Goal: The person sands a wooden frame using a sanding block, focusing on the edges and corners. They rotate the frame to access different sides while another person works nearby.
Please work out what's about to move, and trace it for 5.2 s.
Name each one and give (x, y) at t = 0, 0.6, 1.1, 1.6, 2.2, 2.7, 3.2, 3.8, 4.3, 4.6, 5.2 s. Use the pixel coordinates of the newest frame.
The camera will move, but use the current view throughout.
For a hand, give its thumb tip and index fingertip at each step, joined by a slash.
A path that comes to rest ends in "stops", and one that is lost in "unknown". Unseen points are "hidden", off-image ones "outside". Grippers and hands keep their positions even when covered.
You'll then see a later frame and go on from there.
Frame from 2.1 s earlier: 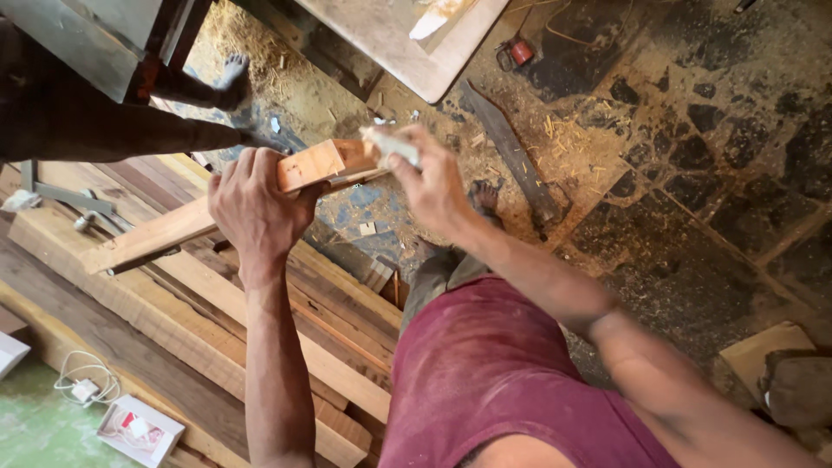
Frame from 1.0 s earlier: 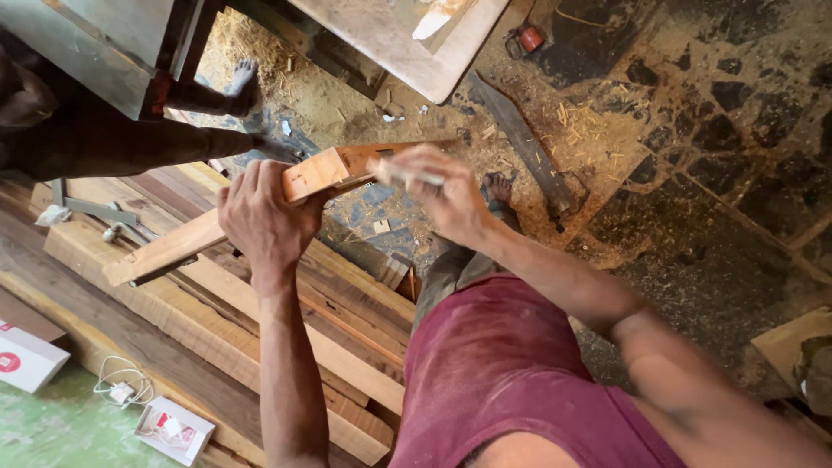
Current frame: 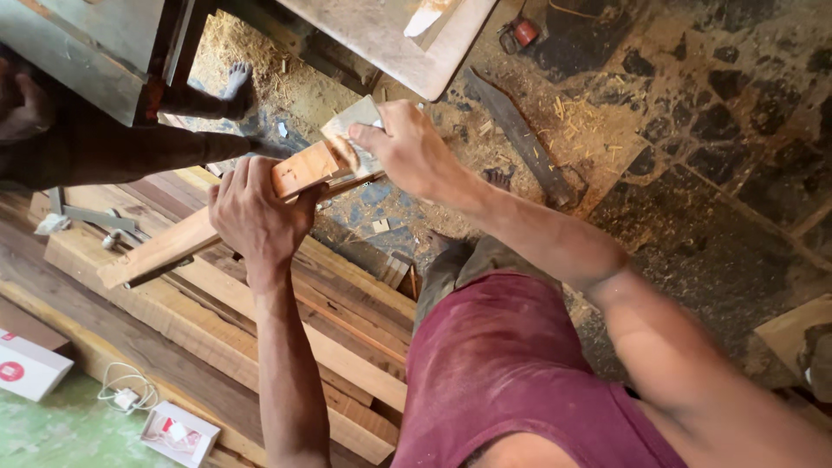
flat metal putty scraper: (355, 134) (364, 180) (372, 136) (391, 140) (392, 185) (361, 141) (372, 139) (375, 135) (388, 118) (373, 185) (362, 129)
right hand: (360, 133)/(381, 151) (361, 181)/(344, 161) (376, 134)/(379, 140) (382, 141)/(372, 142) (394, 204)/(374, 193) (371, 169)/(356, 165) (381, 153)/(362, 136) (382, 133)/(378, 136) (387, 129)/(374, 124) (369, 179)/(353, 166) (362, 124)/(367, 138)

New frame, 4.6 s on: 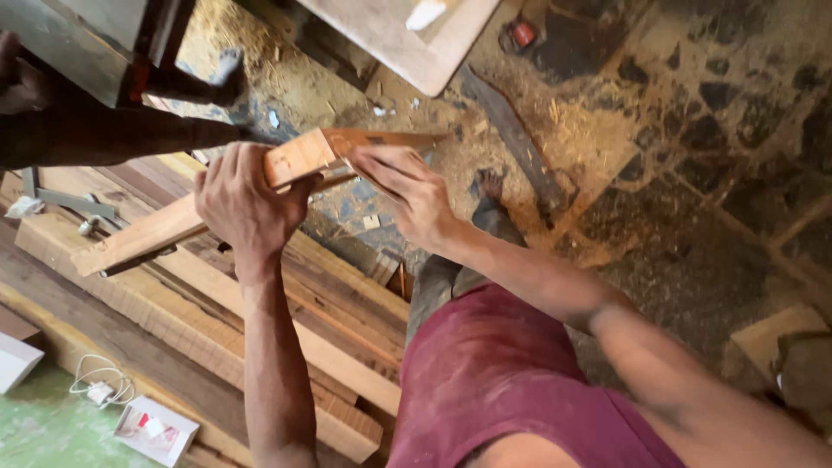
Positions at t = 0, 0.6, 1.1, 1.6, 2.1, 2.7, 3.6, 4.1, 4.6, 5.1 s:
wooden frame: (224, 198) (223, 195) (219, 197) (229, 196) (228, 194) (229, 193) (207, 213) (231, 232) (268, 273) (262, 301)
flat metal putty scraper: (374, 181) (365, 124) (392, 132) (397, 183) (390, 168) (374, 201) (360, 92) (511, 148) (526, 132) (564, 143)
left hand: (322, 163)/(270, 162) (318, 165)/(270, 159) (324, 169)/(269, 162) (325, 172)/(272, 166) (320, 169)/(273, 163) (317, 166)/(267, 166) (316, 169)/(259, 159) (231, 292)/(264, 231) (229, 307)/(244, 265) (165, 302)/(205, 288)
right hand: (371, 175)/(355, 160) (367, 119)/(369, 133) (388, 143)/(378, 125) (396, 183)/(385, 179) (387, 168)/(374, 167) (376, 197)/(358, 186) (394, 88)/(387, 88) (518, 142)/(511, 141) (526, 117)/(519, 115) (560, 126)/(555, 129)

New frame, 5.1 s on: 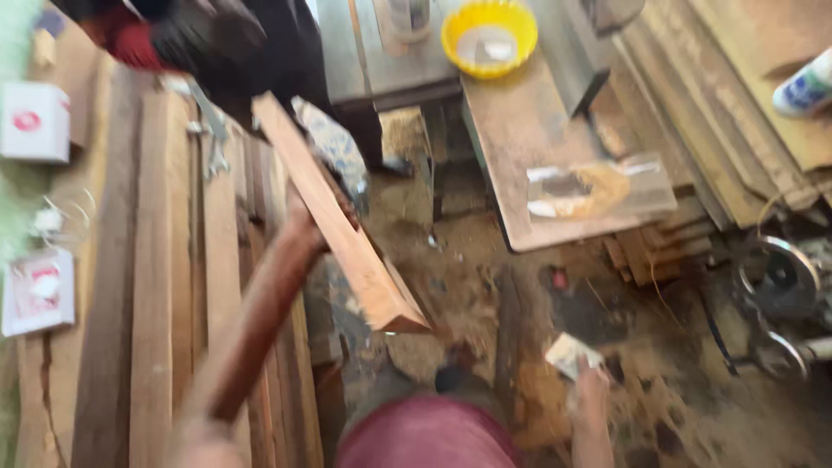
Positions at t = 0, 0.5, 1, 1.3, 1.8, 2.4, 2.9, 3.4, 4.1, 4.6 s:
wooden frame: (341, 234) (358, 237) (393, 252) (380, 232) (419, 231) (430, 230) (449, 247) (422, 224) stops
flat metal putty scraper: (572, 356) (564, 356) (555, 359) (547, 363) (576, 311) (532, 272) (512, 293) (552, 263) (517, 286) (518, 264)
left hand: (295, 163)/(333, 188) (380, 189)/(380, 242) (405, 233)/(376, 257) (382, 230)/(393, 213) (454, 265)/(462, 214) (484, 263)/(457, 223) (458, 268)/(466, 227) (449, 201)/(451, 185) (440, 202)/(441, 182) (459, 200)/(458, 186)
right hand: (581, 345)/(573, 344) (574, 351)/(567, 345) (566, 361)/(559, 354) (559, 362)/(552, 354) (574, 318)/(574, 302) (523, 281)/(543, 260) (506, 299)/(522, 278) (549, 280)/(556, 263) (519, 293)/(516, 274) (510, 277)/(522, 254)

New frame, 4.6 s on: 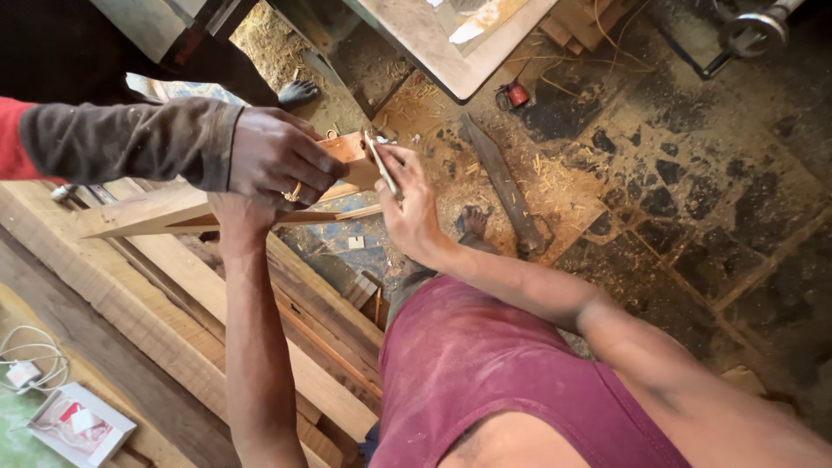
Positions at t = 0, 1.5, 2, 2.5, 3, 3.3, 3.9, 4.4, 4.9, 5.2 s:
wooden frame: (266, 198) (229, 186) (263, 174) (280, 175) (279, 176) (273, 174) (265, 173) (246, 180) stops
flat metal putty scraper: (381, 162) (719, 67) (403, 147) (341, 223) (389, 160) (352, 228) (387, 168) (421, 200) (397, 157) (393, 150)
left hand: (280, 152)/(270, 139) (317, 181)/(275, 130) (334, 174)/(278, 151) (344, 167)/(284, 151) (345, 168)/(286, 152) (336, 164)/(283, 146) (334, 167)/(274, 150) (331, 175)/(271, 156) (328, 178)/(271, 153) (327, 175)/(274, 148)
right hand: (383, 180)/(377, 150) (580, 89)/(608, 71) (401, 166)/(400, 132) (344, 223)/(345, 200) (394, 175)/(403, 140) (368, 229)/(362, 202) (390, 177)/(384, 171) (422, 201)/(416, 189) (408, 152)/(402, 157) (399, 142)/(391, 144)

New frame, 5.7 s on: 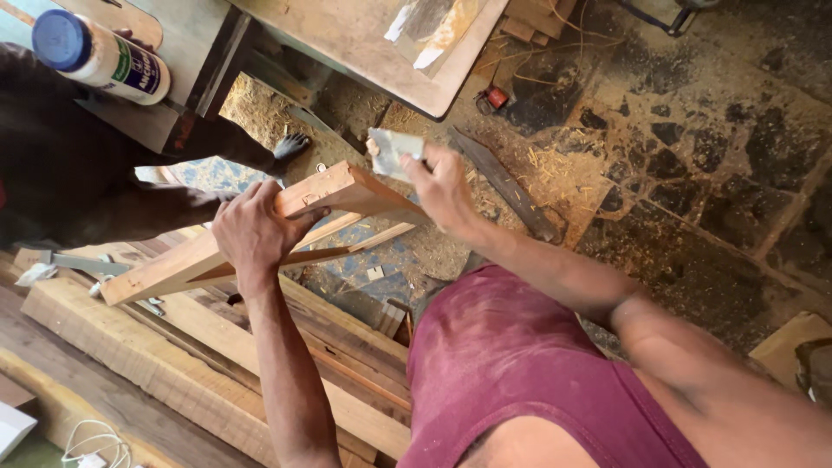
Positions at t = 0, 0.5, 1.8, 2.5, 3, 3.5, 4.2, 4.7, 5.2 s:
wooden frame: (260, 234) (260, 232) (257, 228) (250, 236) (242, 238) (247, 231) (249, 228) (243, 241) (242, 242)
flat metal putty scraper: (395, 155) (371, 200) (379, 175) (373, 175) (369, 198) (358, 161) (388, 157) (358, 167) (369, 181)
left hand: (332, 210)/(277, 206) (335, 211)/(281, 205) (330, 212)/(281, 201) (326, 210)/(273, 199) (325, 209)/(274, 188) (325, 206)/(273, 194) stops
right hand: (402, 158)/(393, 145) (373, 211)/(363, 166) (390, 190)/(373, 190) (381, 189)/(367, 159) (383, 214)/(361, 194) (382, 174)/(366, 169) (413, 172)/(395, 168) (380, 178)/(361, 162) (376, 184)/(361, 173)

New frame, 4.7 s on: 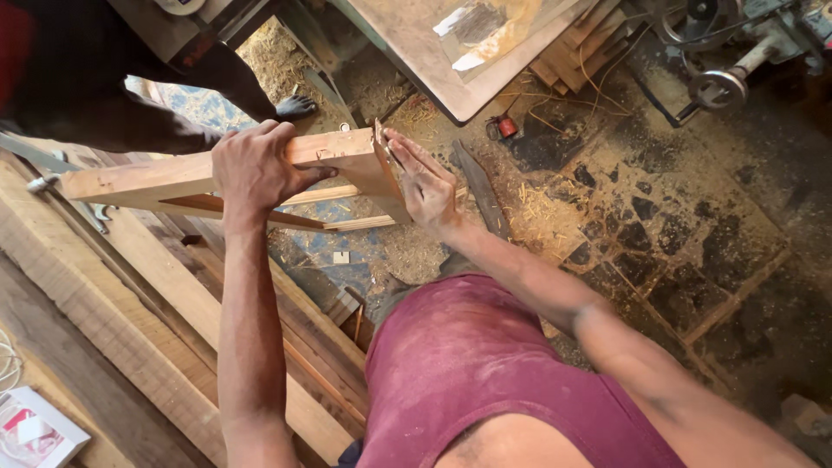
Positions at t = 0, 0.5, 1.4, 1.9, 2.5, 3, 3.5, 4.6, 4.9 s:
wooden frame: (244, 179) (243, 180) (245, 179) (247, 178) (250, 177) (256, 174) (256, 175) (264, 190) (265, 188)
flat metal putty scraper: (387, 147) (389, 164) (383, 143) (397, 173) (405, 182) (387, 172) (416, 169) (424, 127) (518, 83)
right hand: (402, 165)/(395, 143) (393, 170)/(387, 153) (401, 161)/(393, 140) (407, 181)/(392, 168) (417, 183)/(401, 169) (384, 185)/(383, 152) (424, 166)/(414, 162) (427, 134)/(417, 120) (509, 100)/(479, 83)

